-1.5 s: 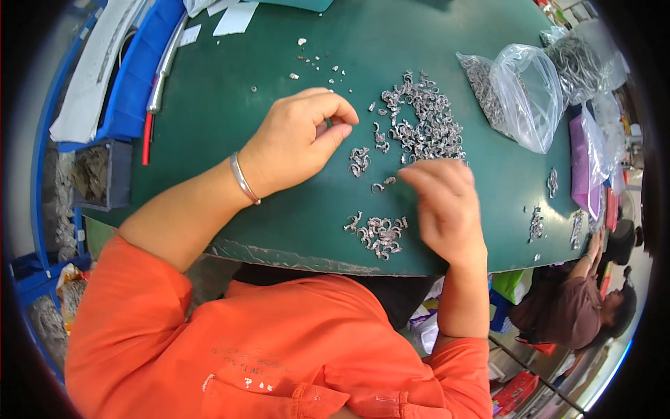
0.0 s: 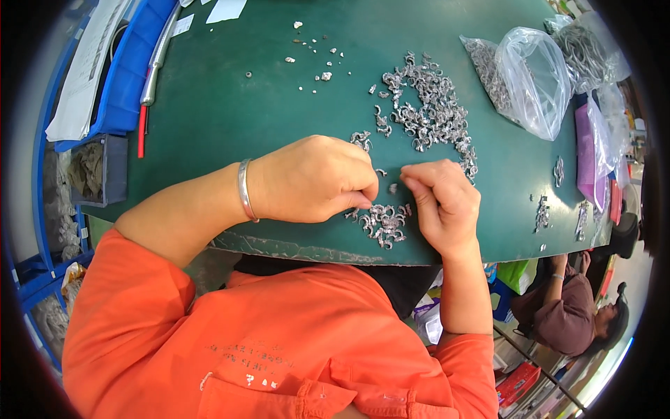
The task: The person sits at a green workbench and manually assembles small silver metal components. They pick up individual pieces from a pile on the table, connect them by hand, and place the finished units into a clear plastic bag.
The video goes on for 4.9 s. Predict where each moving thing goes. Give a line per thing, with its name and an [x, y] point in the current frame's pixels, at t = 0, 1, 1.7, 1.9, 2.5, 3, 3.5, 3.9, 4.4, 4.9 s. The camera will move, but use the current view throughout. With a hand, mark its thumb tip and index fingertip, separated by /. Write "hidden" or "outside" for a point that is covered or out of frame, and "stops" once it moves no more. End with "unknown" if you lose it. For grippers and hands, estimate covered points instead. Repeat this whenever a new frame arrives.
left hand: [362, 204]/[363, 199] [349, 142]/[355, 136] [353, 155]/[360, 141] [351, 139]/[359, 131] [363, 160]/[370, 146] [371, 154]/[379, 146] outside [355, 140]/[361, 125] [345, 133]/[353, 127] [344, 139]/[350, 131]
right hand: [408, 181]/[408, 172] [388, 161]/[387, 150] [413, 153]/[415, 145] [398, 161]/[398, 152] [394, 166]/[395, 158] [397, 160]/[395, 151] [406, 156]/[405, 148] [388, 203]/[387, 198] [391, 152]/[392, 143] [390, 160]/[385, 151]

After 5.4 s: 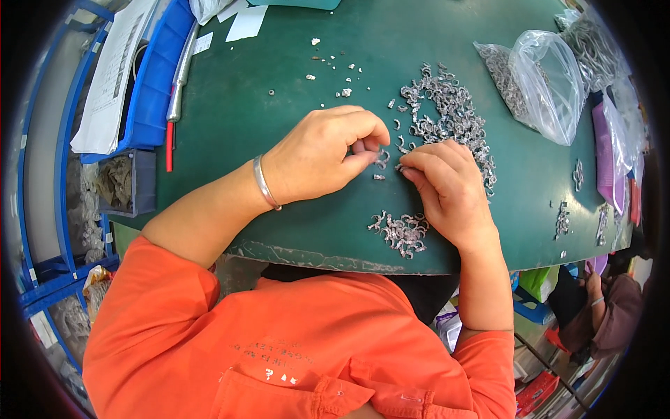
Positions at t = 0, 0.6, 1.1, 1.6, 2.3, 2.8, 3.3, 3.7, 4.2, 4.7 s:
left hand: [373, 152]/[380, 143] [368, 144]/[380, 143] [390, 178]/[394, 170] [406, 176]/[409, 168] [423, 218]/[429, 214] [443, 218]/[448, 209] [438, 210]/[437, 203] [419, 211]/[429, 208] [407, 215]/[414, 211] [411, 224]/[416, 218]
right hand: [406, 174]/[408, 165] [437, 163]/[435, 156] [425, 179]/[428, 177] [431, 167]/[430, 161] [462, 199]/[462, 194] [460, 197]/[464, 187] [462, 198]/[463, 188] [460, 207]/[457, 201] [458, 207]/[460, 203] [461, 208]/[461, 205]

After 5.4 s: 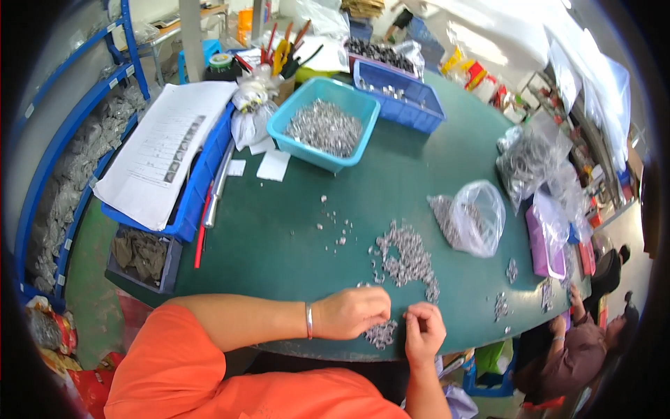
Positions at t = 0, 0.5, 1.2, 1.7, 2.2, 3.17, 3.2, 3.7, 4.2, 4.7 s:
left hand: [380, 320]/[382, 316] [363, 325]/[373, 324] [354, 297]/[352, 290] [352, 282]/[354, 278] [352, 296]/[357, 290] [351, 275]/[361, 271] [352, 274]/[363, 268] [353, 282]/[369, 276] [360, 294]/[370, 291] [362, 299]/[367, 294]
right hand: [407, 313]/[409, 311] [393, 332]/[394, 328] [381, 295]/[372, 285] [384, 308]/[385, 301] [387, 319]/[383, 310] [384, 308]/[382, 303] [382, 298]/[380, 291] [390, 323]/[387, 317] [405, 295]/[397, 280] [393, 296]/[395, 289]

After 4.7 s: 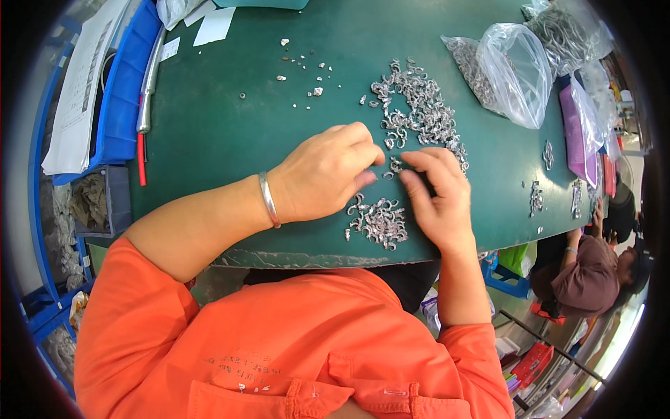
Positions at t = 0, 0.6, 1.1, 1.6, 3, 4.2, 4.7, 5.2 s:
left hand: [364, 176]/[370, 169] [358, 177]/[370, 174] [366, 185]/[373, 180] [361, 187]/[373, 183] [371, 180]/[381, 165] [397, 153]/[396, 150] [422, 161]/[418, 159] [417, 184]/[416, 174]
right hand: [408, 171]/[410, 161] [404, 172]/[402, 164] [410, 167]/[411, 157] [409, 172]/[410, 161] [409, 178]/[410, 170] [402, 164]/[408, 159] [419, 170]/[425, 160] [424, 186]/[429, 173]

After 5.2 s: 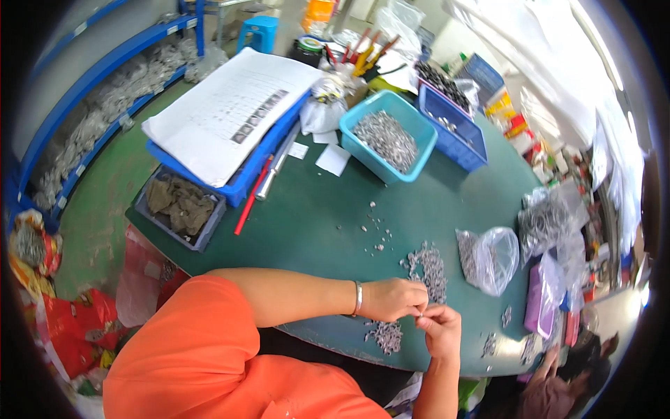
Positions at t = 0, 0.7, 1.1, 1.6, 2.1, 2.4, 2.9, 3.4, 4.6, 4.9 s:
left hand: [415, 317]/[416, 311] [412, 311]/[415, 307] [411, 304]/[411, 301] [414, 288]/[416, 285] [393, 309]/[397, 314] [393, 286]/[396, 291] [409, 294]/[411, 289] [387, 209]/[389, 203] [376, 155]/[381, 150] [405, 260]/[411, 258]
right hand: [416, 321]/[422, 314] [419, 314]/[423, 312] [416, 308]/[420, 303] [439, 304]/[436, 306] [403, 314]/[406, 304] [407, 317]/[407, 312] [416, 297]/[419, 294] [415, 309]/[413, 295] [421, 327]/[423, 311] [428, 329]/[431, 318]

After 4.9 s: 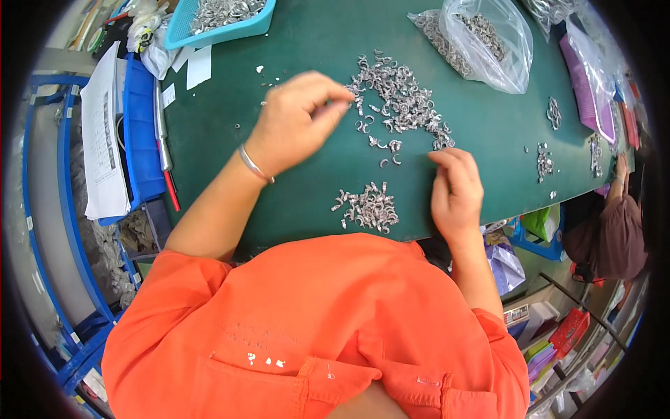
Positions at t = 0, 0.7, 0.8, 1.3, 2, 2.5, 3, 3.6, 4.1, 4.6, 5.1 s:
small curved silver metal piece: [384, 162] [396, 161] [397, 166] [410, 163] hidden hidden hidden hidden hidden hidden hidden
small silver metal clasp: hidden [394, 145] [394, 145] [394, 145] [394, 145] [405, 169] [394, 189] hidden hidden hidden hidden
left hand: [339, 104]/[346, 97] [376, 164]/[379, 157] [370, 174]/[373, 168] [375, 155]/[379, 147] [364, 179]/[370, 173] [370, 198]/[376, 189] [381, 192]/[382, 186] [353, 207]/[358, 200] [365, 166]/[372, 153] [367, 169]/[369, 163] [346, 160]/[353, 150]
right hand: [438, 171]/[432, 157] [400, 171]/[403, 164] [398, 179]/[400, 171] [419, 158]/[422, 150] [408, 185]/[410, 179] [407, 177]/[412, 172] [394, 193]/[397, 178] [383, 195]/[377, 187] [383, 164]/[383, 159] [384, 171]/[383, 165] [375, 152]/[370, 141]

